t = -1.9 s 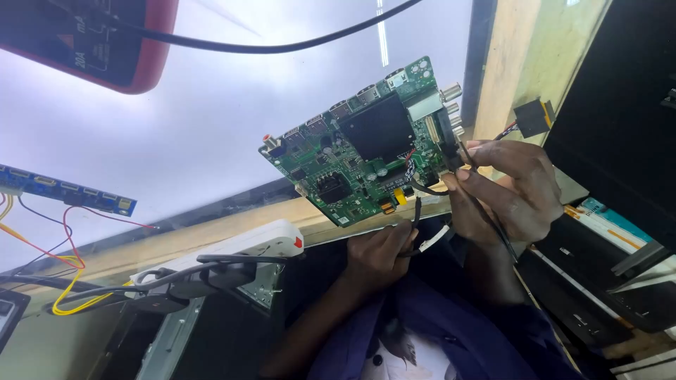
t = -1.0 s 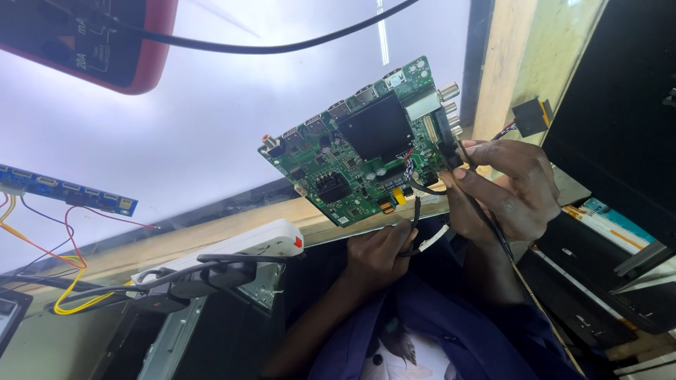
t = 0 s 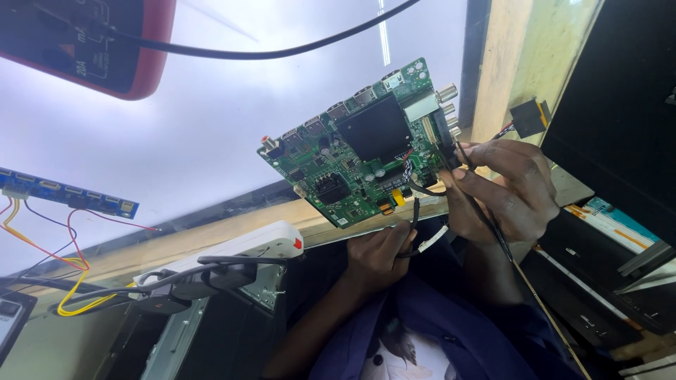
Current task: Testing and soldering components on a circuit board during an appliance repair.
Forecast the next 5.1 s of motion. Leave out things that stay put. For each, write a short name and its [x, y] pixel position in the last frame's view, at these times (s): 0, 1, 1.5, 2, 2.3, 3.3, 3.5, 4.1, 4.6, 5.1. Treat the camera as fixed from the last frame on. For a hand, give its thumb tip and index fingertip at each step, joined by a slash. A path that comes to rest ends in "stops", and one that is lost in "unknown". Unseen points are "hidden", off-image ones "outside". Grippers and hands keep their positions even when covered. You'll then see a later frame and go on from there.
green circuit board with attached cables: [360, 146] [358, 146] [356, 145] [351, 131] [380, 177] [414, 241] [379, 196] [385, 190] stops
black tweezers: [487, 208] [486, 208] [487, 207] [540, 254] outside outside outside outside outside outside
left hand: [410, 232]/[410, 228] [410, 232]/[410, 227] [413, 230]/[411, 228] [415, 234]/[410, 233] [465, 301]/[452, 293] [323, 195]/[326, 183] [289, 142]/[283, 133] [292, 167]/[263, 152] [307, 254]/[284, 240] [304, 332]/[290, 307]
right hand: [443, 169]/[454, 174] [443, 172]/[453, 173] [437, 171]/[447, 171] [486, 204]/[503, 203] [656, 290]/outside outside outside outside outside outside

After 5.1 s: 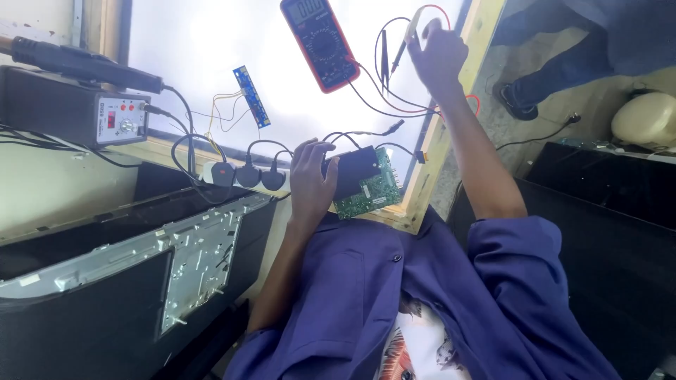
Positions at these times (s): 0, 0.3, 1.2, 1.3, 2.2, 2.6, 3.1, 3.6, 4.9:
red-lead multimeter probe with taped handle: [406, 42] [407, 37] [411, 129] [403, 160] [433, 204] [394, 220] [389, 219] stops
black-lead multimeter probe with grey handle: [415, 62] [412, 67] [402, 160] [391, 185] [333, 184] stops
left hand: [334, 158]/[334, 150] [337, 158]/[338, 149] [373, 174]/[374, 169] [390, 180]/[384, 173] [347, 193]/[344, 190] stops
right hand: [409, 33]/[427, 39] [406, 28]/[424, 45] [394, 123]/[393, 134] [385, 154]/[386, 168] [440, 193]/[409, 201] [379, 212]/[378, 219] [373, 211]/[372, 215] [372, 211]/[371, 212] [374, 210]/[371, 207]

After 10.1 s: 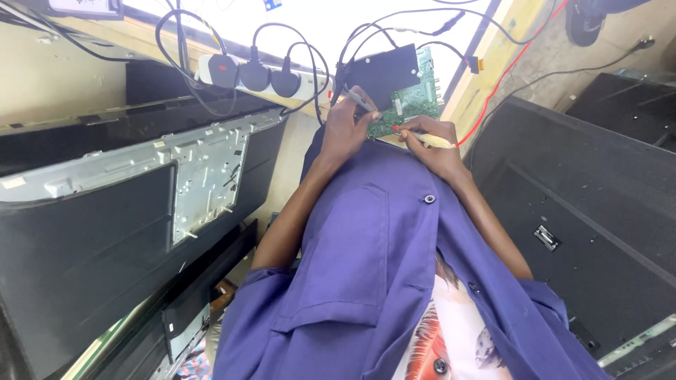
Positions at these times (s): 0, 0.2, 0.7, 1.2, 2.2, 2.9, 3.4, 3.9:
black-lead multimeter probe with grey handle: [358, 100] [358, 100] [359, 101] [359, 100] [365, 82] stops
left hand: [380, 112]/[372, 109] [381, 112]/[373, 109] [381, 113]/[373, 111] [383, 112]/[372, 110] [387, 83]/[381, 84] [386, 87]/[381, 85] stops
right hand: [403, 132]/[401, 129] [404, 130]/[400, 128] [403, 131]/[400, 128] [403, 131]/[401, 128] [412, 116]/[408, 107] stops

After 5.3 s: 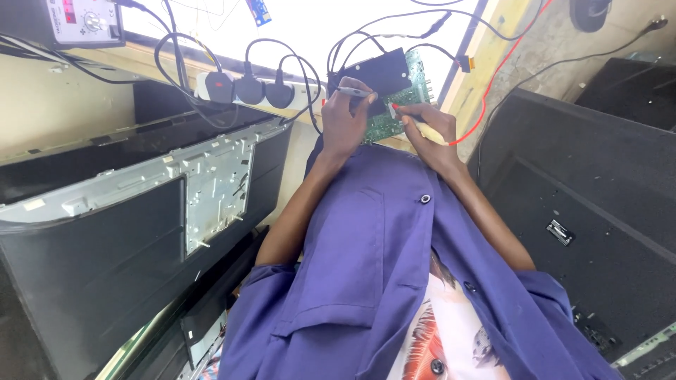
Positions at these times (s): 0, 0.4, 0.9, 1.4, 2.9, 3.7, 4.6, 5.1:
black-lead multimeter probe with grey handle: [354, 92] [355, 91] [356, 91] [368, 86] [399, 76] [398, 75] [387, 69] [382, 70]
left hand: [375, 91]/[371, 92] [376, 93]/[370, 92] [376, 91]/[373, 91] [384, 92]/[379, 89] [406, 87]/[393, 77] [404, 87]/[393, 78] [399, 84]/[389, 79] [398, 81]/[390, 75]
right hand: [402, 115]/[397, 106] [400, 118]/[396, 110] [403, 114]/[398, 106] [406, 114]/[403, 107] [409, 113]/[411, 106] stops

